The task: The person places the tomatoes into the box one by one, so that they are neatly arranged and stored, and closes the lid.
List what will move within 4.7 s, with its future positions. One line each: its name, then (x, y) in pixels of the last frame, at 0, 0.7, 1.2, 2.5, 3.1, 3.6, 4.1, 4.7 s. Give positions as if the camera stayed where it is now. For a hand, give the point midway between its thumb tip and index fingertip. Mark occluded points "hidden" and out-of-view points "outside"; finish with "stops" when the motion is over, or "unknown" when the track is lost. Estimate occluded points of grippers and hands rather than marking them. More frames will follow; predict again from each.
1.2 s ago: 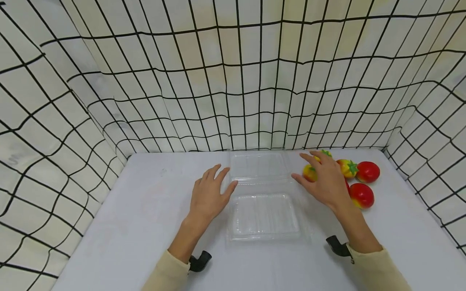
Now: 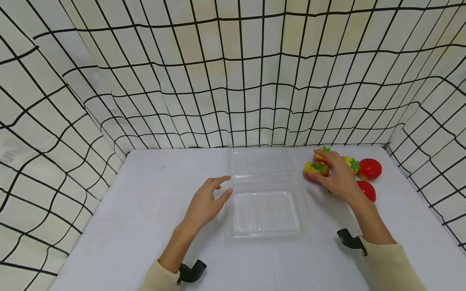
red and yellow toy tomato: (315, 171) (315, 171) (316, 171) (314, 167) (311, 163) (304, 162) (296, 166) (286, 171)
left hand: (223, 183) (222, 188) (222, 191) (222, 195) stops
right hand: (302, 162) (304, 165) (304, 168) (302, 166) (299, 162) (293, 160) (286, 163) (277, 168)

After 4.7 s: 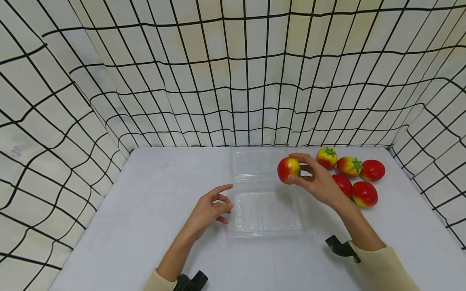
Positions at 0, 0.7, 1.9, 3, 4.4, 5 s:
red and yellow toy tomato: (289, 171) (279, 177) (266, 187) (260, 189) (252, 192) (246, 194)
right hand: (280, 168) (271, 174) (258, 184) (252, 187) (245, 190) (238, 192)

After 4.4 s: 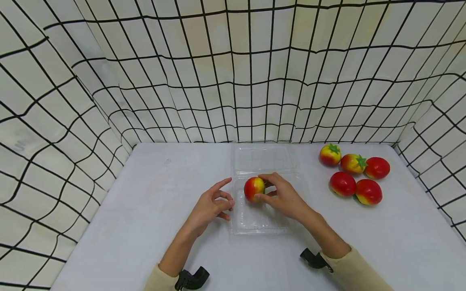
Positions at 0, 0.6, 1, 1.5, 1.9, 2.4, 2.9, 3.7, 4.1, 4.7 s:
right hand: (247, 187) (241, 189) (239, 188) (239, 188) (240, 187) (250, 182) (262, 178) (275, 174) (283, 171) (294, 169)

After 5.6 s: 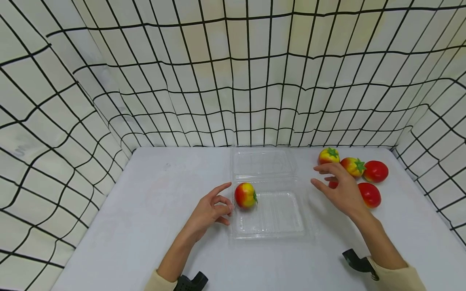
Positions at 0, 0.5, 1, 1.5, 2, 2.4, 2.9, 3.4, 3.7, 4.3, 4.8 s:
right hand: (304, 175) (310, 176) (317, 177) (323, 178) (330, 179) (337, 179) (343, 180) (348, 181) (349, 183) (349, 190) (348, 195)

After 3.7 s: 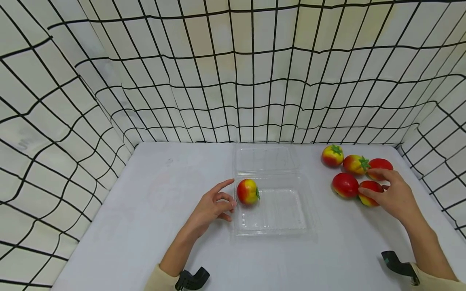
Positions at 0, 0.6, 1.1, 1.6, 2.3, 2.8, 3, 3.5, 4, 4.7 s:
red and yellow toy tomato: (371, 193) (371, 193) (370, 192) (366, 190) (359, 184) (358, 181) (356, 180) (358, 175) (352, 175) (341, 175)
right hand: (353, 181) (352, 188) (351, 193) (349, 189) (346, 181) (345, 180) (344, 178) (347, 174) (342, 174) (329, 175)

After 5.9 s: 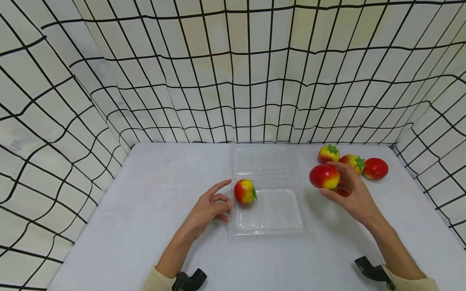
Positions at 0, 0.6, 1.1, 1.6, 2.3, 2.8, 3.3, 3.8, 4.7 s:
red and yellow toy tomato: (325, 177) (313, 178) (307, 182) (300, 185) (290, 190) (287, 194) (277, 200) (270, 204) (257, 211)
right hand: (315, 178) (305, 178) (300, 183) (294, 184) (283, 189) (279, 193) (269, 197) (263, 200) (249, 207)

